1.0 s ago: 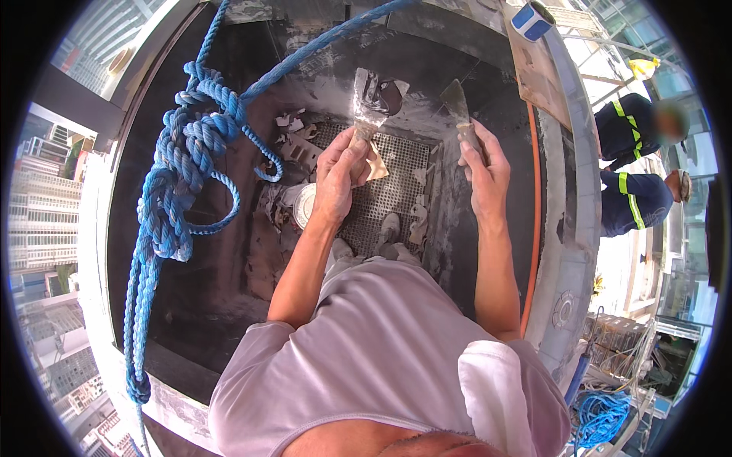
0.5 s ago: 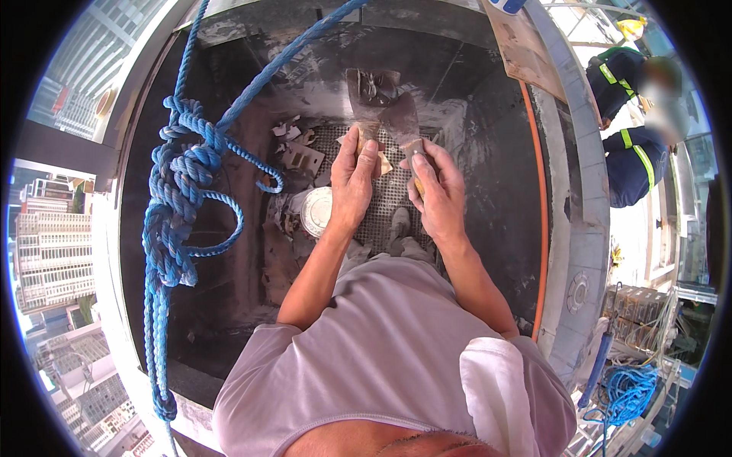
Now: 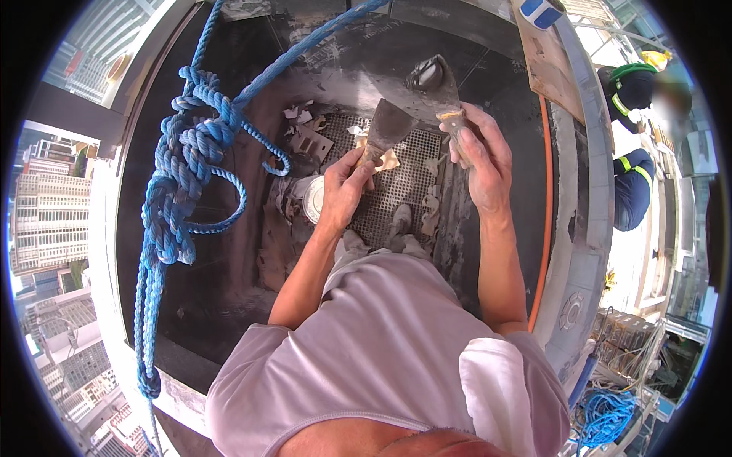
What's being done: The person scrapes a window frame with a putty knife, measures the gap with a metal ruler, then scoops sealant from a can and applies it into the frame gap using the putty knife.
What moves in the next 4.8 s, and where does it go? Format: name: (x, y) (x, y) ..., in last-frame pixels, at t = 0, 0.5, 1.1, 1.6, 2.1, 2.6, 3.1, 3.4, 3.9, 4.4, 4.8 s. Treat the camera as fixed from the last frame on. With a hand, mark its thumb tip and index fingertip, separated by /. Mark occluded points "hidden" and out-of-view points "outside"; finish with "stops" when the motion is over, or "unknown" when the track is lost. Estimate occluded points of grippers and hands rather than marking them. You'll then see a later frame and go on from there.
wide putty knife: (380, 139) (358, 129) (350, 129) (375, 161) (356, 150) (348, 152) (331, 166) (331, 166) (345, 167) (335, 110) (366, 104)
narrow putty knife with yellow handle: (447, 111) (451, 92) (424, 146) (407, 140) (424, 114) (394, 128) (380, 143) (379, 123) (400, 129) (425, 121) (388, 144)
left hand: (370, 165)/(376, 153) (344, 154)/(361, 149) (342, 157)/(346, 142) (361, 177)/(362, 156) (341, 171)/(352, 154) (341, 171)/(352, 164) (325, 180)/(336, 186) (327, 180)/(337, 187) (327, 179)/(341, 176) (339, 138)/(339, 117) (372, 145)/(367, 119)
right hand: (458, 132)/(452, 109) (454, 117)/(448, 100) (437, 159)/(429, 146) (421, 151)/(414, 138) (449, 128)/(438, 112) (429, 131)/(404, 125) (410, 141)/(385, 137) (408, 140)/(383, 133) (423, 143)/(402, 126) (435, 137)/(427, 120) (401, 157)/(391, 145)

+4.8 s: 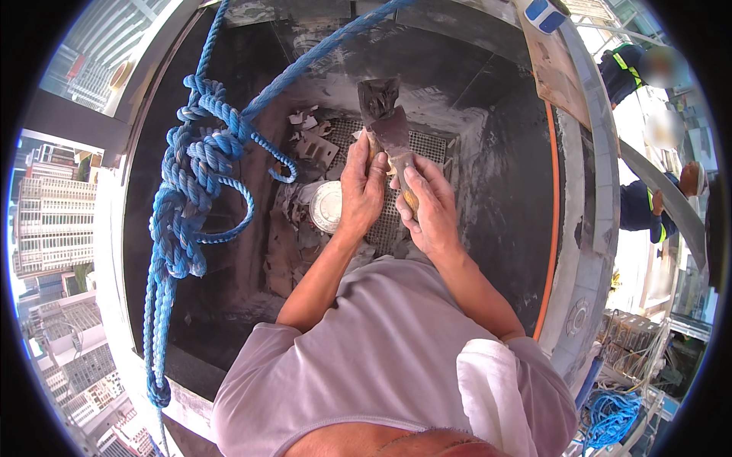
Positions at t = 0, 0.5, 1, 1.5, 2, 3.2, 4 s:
wide putty knife: (375, 114) (376, 151) (372, 149) (358, 158) (351, 161) (353, 124) (379, 142)
narrow putty knife with yellow handle: (398, 155) (408, 133) (438, 120) (416, 127) (391, 139) (456, 101) (438, 120)
left hand: (382, 156)/(376, 129) (371, 175)/(367, 150) (353, 175)/(369, 164) (350, 178)/(357, 172) (344, 185)/(351, 175) (349, 155)/(353, 135) (367, 170)/(374, 153)
right hand: (411, 169)/(401, 156) (423, 146)/(410, 125) (456, 133)/(443, 114) (442, 151)/(421, 138) (422, 146)/(403, 136) (463, 126)/(457, 107) (450, 140)/(444, 114)

